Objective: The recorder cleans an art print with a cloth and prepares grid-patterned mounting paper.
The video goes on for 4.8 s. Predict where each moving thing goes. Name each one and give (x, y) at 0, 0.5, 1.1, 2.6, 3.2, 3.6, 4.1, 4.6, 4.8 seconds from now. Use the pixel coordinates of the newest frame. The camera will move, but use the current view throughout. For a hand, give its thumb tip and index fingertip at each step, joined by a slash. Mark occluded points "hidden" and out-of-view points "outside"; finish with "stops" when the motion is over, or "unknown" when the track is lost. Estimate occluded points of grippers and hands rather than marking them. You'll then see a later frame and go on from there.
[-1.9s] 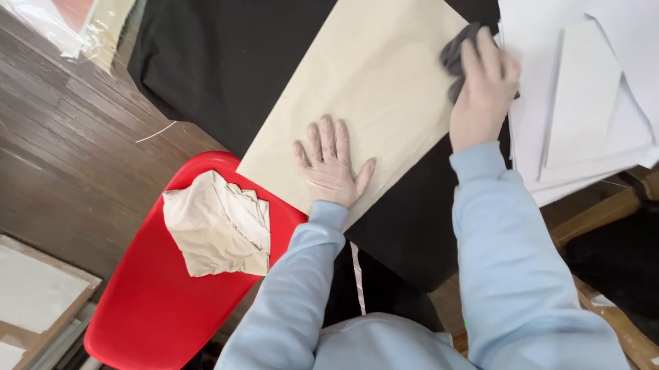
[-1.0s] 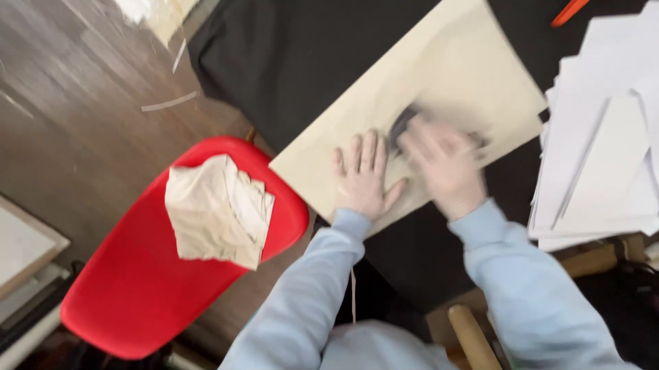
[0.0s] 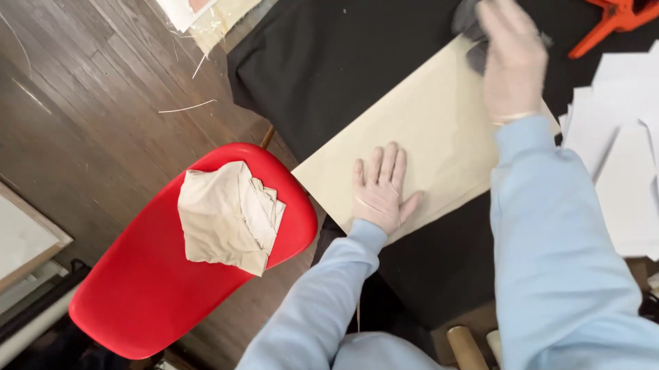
dark grey cloth: (481, 29) (445, 87) (344, 164) (508, 158) (511, 106) (470, 114) (480, 86) (460, 81) (463, 81)
left hand: (422, 197)/(400, 150) (525, 150)/(515, 89) (520, 157)/(526, 96) (431, 177)/(431, 111) (434, 185)/(428, 112) (433, 192)/(418, 119) (436, 194)/(427, 121) (539, 156)/(530, 86) (539, 153)/(525, 85)
right hand: (492, 42)/(476, 6) (425, 127)/(422, 93) (322, 192)/(312, 160) (500, 165)/(499, 152) (497, 121)/(499, 96) (464, 134)/(444, 110) (467, 108)/(455, 84) (471, 110)/(474, 78) (445, 117)/(449, 78)

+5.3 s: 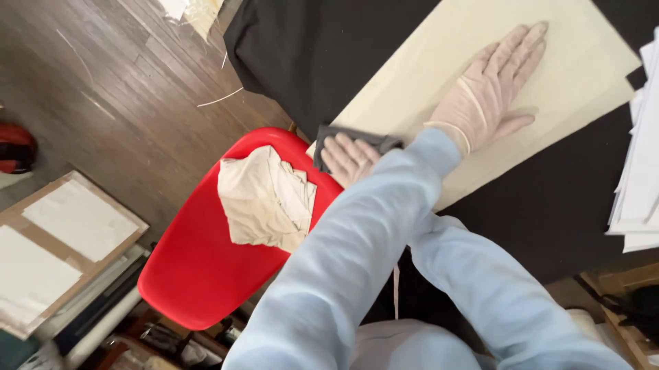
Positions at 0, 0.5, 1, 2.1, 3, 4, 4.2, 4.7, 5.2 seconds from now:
dark grey cloth: (353, 145) (425, 192) (430, 194) (545, 52) (538, 244) (562, 267) (562, 267) (562, 267) hidden
folded beige paper: (476, 95) (476, 95) (476, 95) (428, 109) outside outside stops
art print of lips: hidden hidden hidden hidden (419, 110) (456, 110) (450, 114) (465, 143) (480, 209)
left hand: (533, 114)/(533, 37) (515, 115)/(532, 38) (406, 150)/(400, 104) (402, 155)/(380, 106) outside (390, 126)/(387, 86) (381, 122)/(382, 91) (354, 189)/(362, 152) (296, 331)/(309, 280)
right hand: (343, 191)/(329, 150) (398, 223)/(384, 211) (422, 213)/(407, 192) (565, 74)/(569, 25) (518, 260)/(547, 237) (459, 217)/(474, 190) (462, 216)/(473, 190) (516, 296)/(545, 251) outside

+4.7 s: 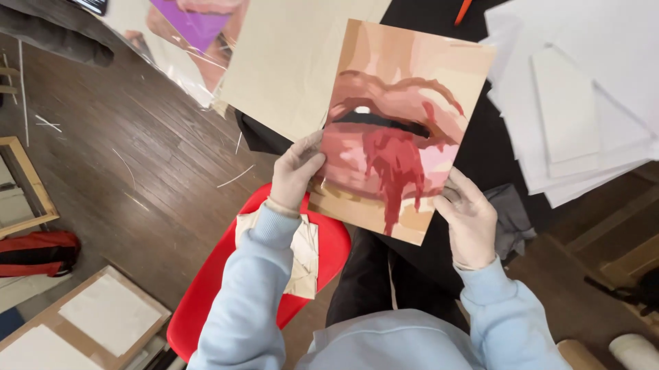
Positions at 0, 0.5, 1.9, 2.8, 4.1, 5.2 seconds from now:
dark grey cloth: (510, 219) hidden hidden hidden hidden (473, 209)
art print of lips: (396, 128) (389, 146) (383, 178) (380, 189) (389, 181) (368, 152)
left hand: (321, 157)/(322, 135) (281, 213)/(285, 181) (261, 258)/(269, 216) (259, 261)/(268, 217) (263, 256)/(274, 212) (310, 184)/(315, 168)
right hand: (435, 201)/(444, 166) (449, 262)/(460, 216) (467, 314)/(477, 250) (467, 325)/(478, 255) (481, 313)/(493, 253) (447, 236)/(477, 209)

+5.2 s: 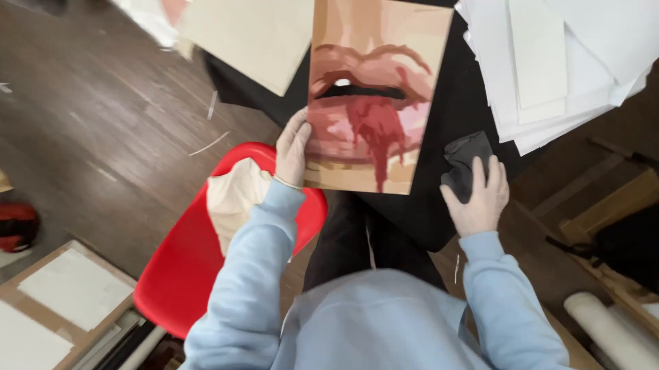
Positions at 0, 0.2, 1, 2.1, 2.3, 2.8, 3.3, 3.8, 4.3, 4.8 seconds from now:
dark grey cloth: (467, 164) (475, 152) (399, 126) (398, 134) (386, 200) (386, 210) (426, 170) (457, 179) (470, 187) (473, 198)
art print of lips: (371, 95) (370, 88) (394, 85) (394, 85) (394, 85) (394, 85) (395, 87) (399, 87) (402, 78) (407, 82)
left hand: (307, 127)/(311, 110) (319, 104)/(323, 90) (365, 131)/(362, 94) (363, 133)/(362, 98) (363, 132)/(362, 96) (362, 131)/(362, 95) (344, 119)/(331, 96) (319, 112)/(327, 97) (309, 107)/(316, 86) (314, 106)/(322, 86)
right hand: (443, 188)/(477, 159) (447, 170)/(471, 144) (402, 140)/(383, 128) (392, 150)/(385, 146) (392, 200)/(380, 196) (393, 215)/(383, 212) (439, 166)/(433, 134) (470, 178)/(446, 143) (488, 189)/(458, 141) (489, 206)/(459, 153)

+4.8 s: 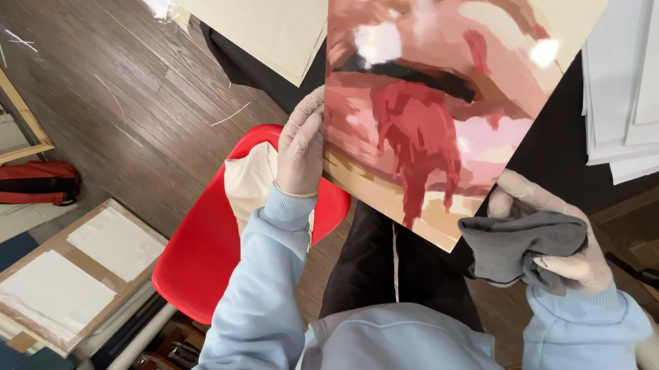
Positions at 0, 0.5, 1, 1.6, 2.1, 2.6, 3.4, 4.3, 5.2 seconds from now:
dark grey cloth: (518, 245) (518, 242) (515, 237) (514, 224) (512, 227) (509, 241) (541, 224) (545, 226) (462, 139)
art print of lips: (432, 87) (434, 92) (431, 87) (428, 82) (428, 89) (426, 98) (426, 66) stops
left hand: (314, 118)/(324, 91) (312, 121)/(321, 95) (306, 124)/(315, 98) (303, 125)/(312, 103) (303, 122)/(316, 108) (309, 120)/(326, 109) (310, 120)/(324, 91) (307, 119)/(317, 88) (356, 105)/(354, 75)
right hand: (541, 262)/(502, 178) (545, 261)/(504, 180) (544, 253)/(501, 177) (534, 234)/(501, 163) (534, 237)/(501, 169) (534, 250)/(496, 188) (571, 236)/(516, 143) (575, 236)/(518, 144) (472, 160)/(461, 133)

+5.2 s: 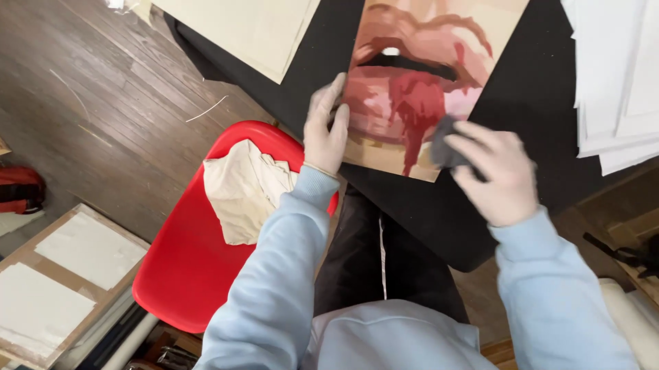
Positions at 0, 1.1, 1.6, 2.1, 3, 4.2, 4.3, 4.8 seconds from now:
dark grey cloth: (453, 146) (478, 122) (453, 138) (449, 133) (438, 136) (450, 127) (427, 157) (450, 217)
left hand: (345, 109)/(342, 78) (393, 161)/(379, 106) (393, 159)/(378, 105) (390, 157)/(378, 106) (380, 153)/(377, 108) (374, 153)/(373, 110) (372, 152)/(372, 109) (367, 146)/(366, 106)
right hand: (464, 166)/(452, 139) (447, 148)/(435, 138) (428, 166)/(412, 159) (417, 157)/(415, 151) (413, 161)/(406, 151) (427, 144)/(416, 138) (406, 186)/(400, 181) (451, 221)/(434, 207)

